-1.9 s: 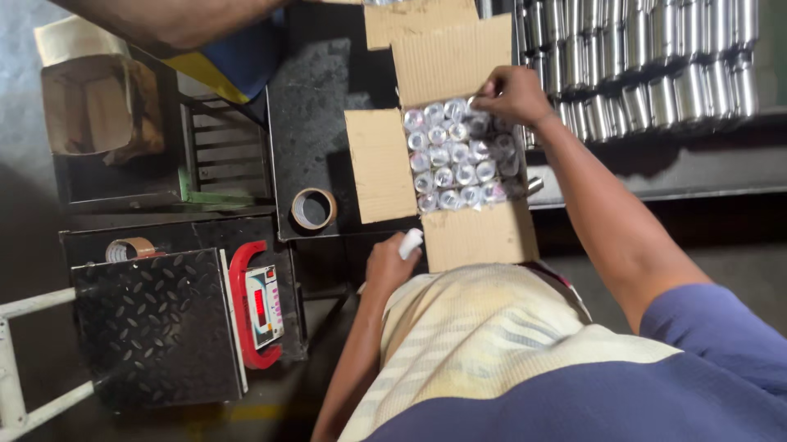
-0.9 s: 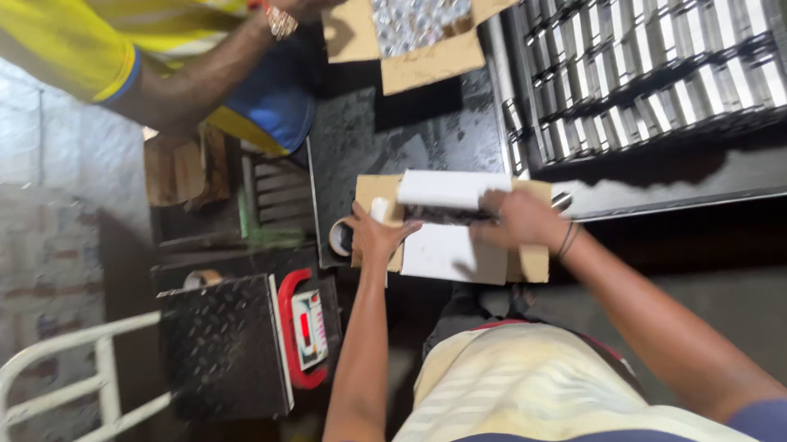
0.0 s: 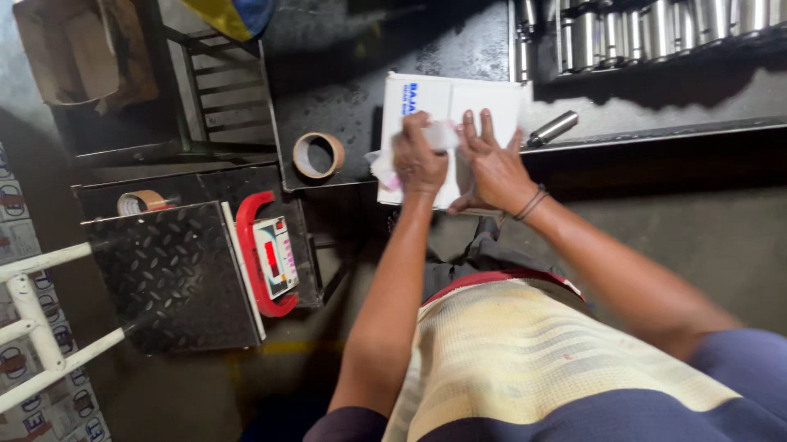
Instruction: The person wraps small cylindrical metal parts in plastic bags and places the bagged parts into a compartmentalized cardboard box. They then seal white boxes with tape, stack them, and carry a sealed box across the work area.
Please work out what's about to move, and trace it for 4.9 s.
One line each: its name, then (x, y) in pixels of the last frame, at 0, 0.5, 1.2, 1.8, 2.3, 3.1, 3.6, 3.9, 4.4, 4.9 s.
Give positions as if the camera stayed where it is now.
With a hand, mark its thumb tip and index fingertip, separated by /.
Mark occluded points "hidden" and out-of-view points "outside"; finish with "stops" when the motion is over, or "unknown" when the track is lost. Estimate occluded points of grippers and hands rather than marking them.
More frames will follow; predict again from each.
white cardboard box with blue lettering: (453, 138) (468, 118) (455, 126) (456, 127) (459, 130) (460, 128) (458, 129) (460, 129) (453, 139) (452, 141)
brown tape roll: (318, 155) (318, 142) (473, 117) (477, 119) (474, 122) (474, 124) (473, 124) (478, 125) (468, 41) (441, 77)
bunch of plastic bags: (412, 150) (472, 145) (434, 168) (434, 170) (420, 176) (423, 174) (422, 175) (421, 176) (424, 158) (433, 174)
left hand: (446, 145)/(431, 124) (473, 154)/(462, 127) (454, 149)/(450, 128) (448, 148)/(449, 140) (451, 149)/(452, 138) (451, 154)/(450, 135) (451, 155)/(450, 135) (478, 171)/(455, 144) (469, 149)/(432, 130) (464, 178)/(435, 167)
right hand: (459, 211)/(466, 134) (324, 167)/(319, 167) (492, 103)/(491, 96) (484, 163)/(488, 154) (476, 173)/(481, 166) (494, 149)/(491, 150) (494, 141)/(494, 141) (469, 179)/(479, 157) (441, 45)/(453, 36) (389, 86)/(421, 72)

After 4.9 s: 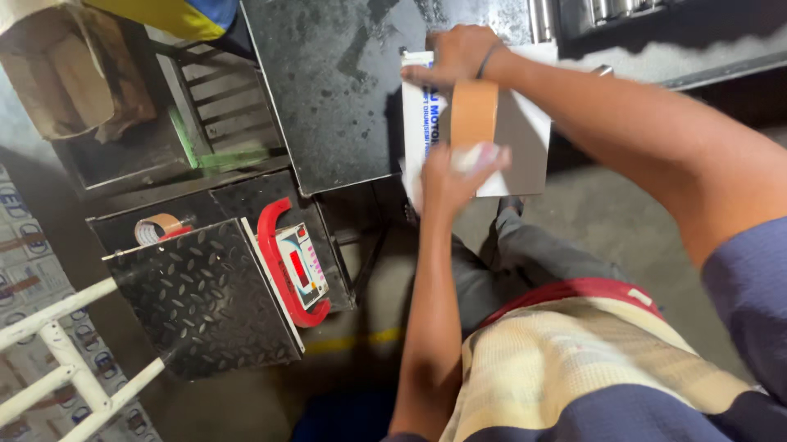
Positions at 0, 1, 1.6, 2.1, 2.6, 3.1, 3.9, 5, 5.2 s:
white cardboard box with blue lettering: (477, 123) (485, 102) (506, 113) (476, 120) (248, 241) (217, 270) (486, 269) outside outside
brown tape roll: (457, 55) (471, 206) (327, 146) stops
bunch of plastic bags: (465, 162) (412, 219) (428, 200) (432, 233) (295, 325) (228, 366) (551, 298) outside outside
left hand: (501, 163)/(465, 155) (427, 218)/(414, 208) (422, 169)/(425, 167) (441, 236)/(441, 219) (295, 318)/(294, 324) (205, 352)/(208, 346) (541, 300)/(532, 283) outside outside
right hand: (404, 74)/(435, 53) (466, 182)/(461, 184) (428, 130)/(418, 109) (450, 0)/(457, 18) (160, 184)/(188, 186) (116, 204)/(145, 205) (427, 325)/(437, 318) outside outside

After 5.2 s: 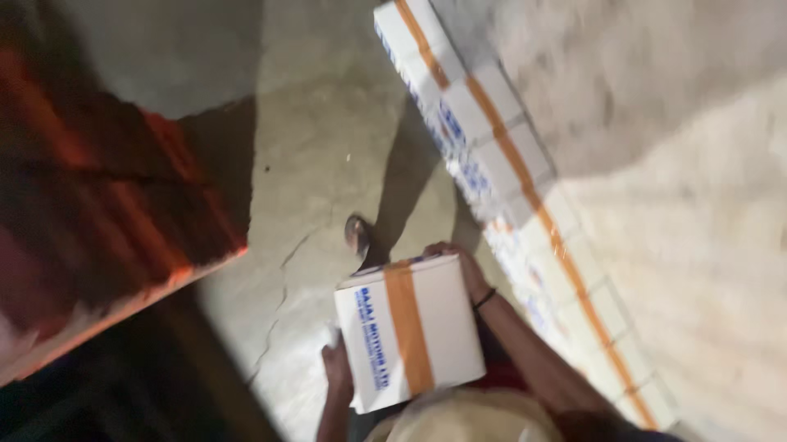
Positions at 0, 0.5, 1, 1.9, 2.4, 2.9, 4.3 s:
white cardboard box with blue lettering: (409, 329) (373, 87) (438, 73) hidden hidden hidden hidden
bunch of plastic bags: (332, 338) (318, 129) (440, 137) hidden hidden hidden outside
left hand: (337, 326)/(352, 329) (333, 115)/(340, 120) (445, 123)/(440, 125) outside unknown
right hand: (441, 241)/(421, 247) (388, 2)/outside (416, 91)/(418, 88) (380, 424)/(386, 412) outside outside outside

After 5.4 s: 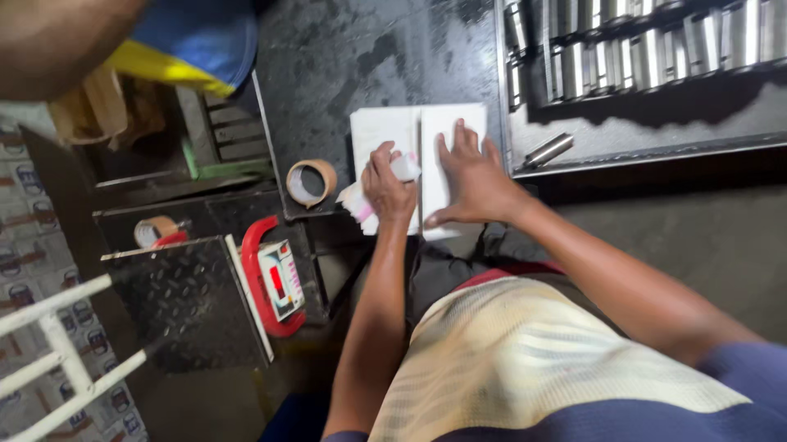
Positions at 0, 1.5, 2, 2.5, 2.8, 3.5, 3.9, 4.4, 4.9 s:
white cardboard box with plain top: (421, 166) (433, 169) (434, 175) (437, 172) (437, 172) (441, 169) (424, 196) (233, 294) (229, 276)
brown tape roll: (311, 183) (439, 71) (412, 115) (437, 192) (450, 231) (325, 185) stops
bunch of plastic bags: (379, 184) (419, 195) (421, 270) (436, 238) (407, 244) (415, 237) (397, 273) (270, 354) (241, 374)
left hand: (405, 160)/(389, 144) (465, 178)/(425, 168) (464, 251)/(452, 239) (453, 217)/(443, 217) (422, 242)/(414, 232) (404, 201)/(412, 206) (403, 274)/(409, 263) (268, 347)/(277, 340) (217, 363)/(222, 349)
right hand: (440, 223)/(451, 139) (429, 88)/(435, 77) (374, 141)/(394, 107) (427, 247)/(431, 239) (430, 220)/(438, 211) (434, 135)/(434, 117) (442, 83)/(435, 97) (181, 207)/(204, 210) (203, 215)/(209, 215)

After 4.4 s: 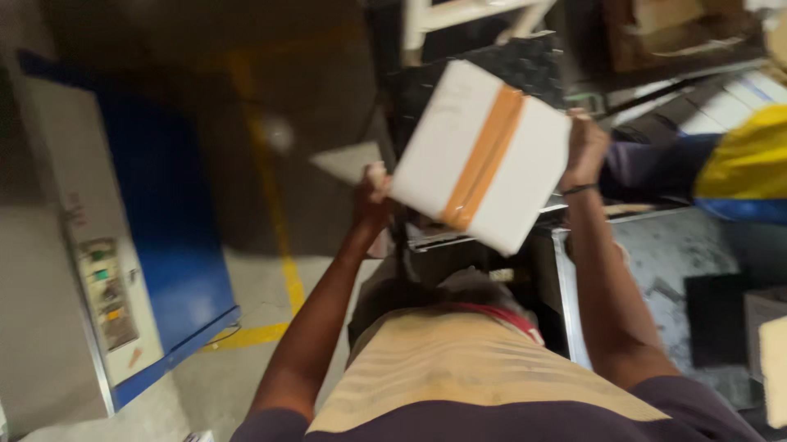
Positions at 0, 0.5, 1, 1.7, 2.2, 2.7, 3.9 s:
white cardboard box with plain top: (482, 157) (493, 146) (508, 215) outside outside outside outside
bunch of plastic bags: (376, 174) (367, 151) (416, 251) outside outside outside outside
left hand: (390, 176)/(391, 180) (389, 128)/(399, 129) (430, 240)/(432, 231) outside outside outside outside
right hand: (589, 110)/(577, 131) (610, 161)/(588, 151) (542, 153)/(524, 137) outside outside outside outside

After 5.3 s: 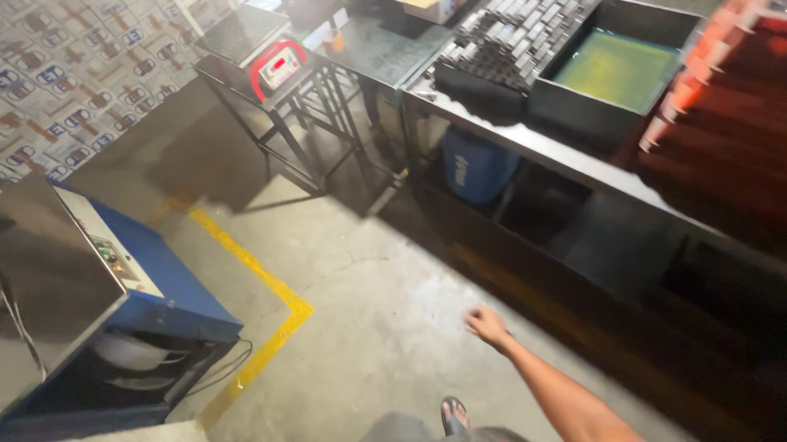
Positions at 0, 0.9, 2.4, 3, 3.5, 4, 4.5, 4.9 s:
open cardboard box with dividers: (430, 7) (430, 7) (425, 65) (424, 65) (427, 62) (428, 68) (426, 65) (421, 47)
bunch of plastic bags: hidden (300, 163) (389, 76) (384, 78) (385, 77) (382, 80) (386, 69) (400, 67)
left hand: (398, 410)/(392, 423) (315, 154)/(311, 163) (396, 79)/(399, 75) (395, 84)/(395, 80) (397, 83)/(400, 78) (394, 84)/(394, 78) (393, 58)/(400, 64) (405, 46)/(413, 54)
right hand: (457, 314)/(459, 317) (428, 91)/(433, 87) (418, 110)/(435, 109) (412, 106)/(422, 104) (418, 104)/(426, 98) (426, 114)/(435, 120) (427, 100)/(433, 103) (394, 78)/(399, 88)

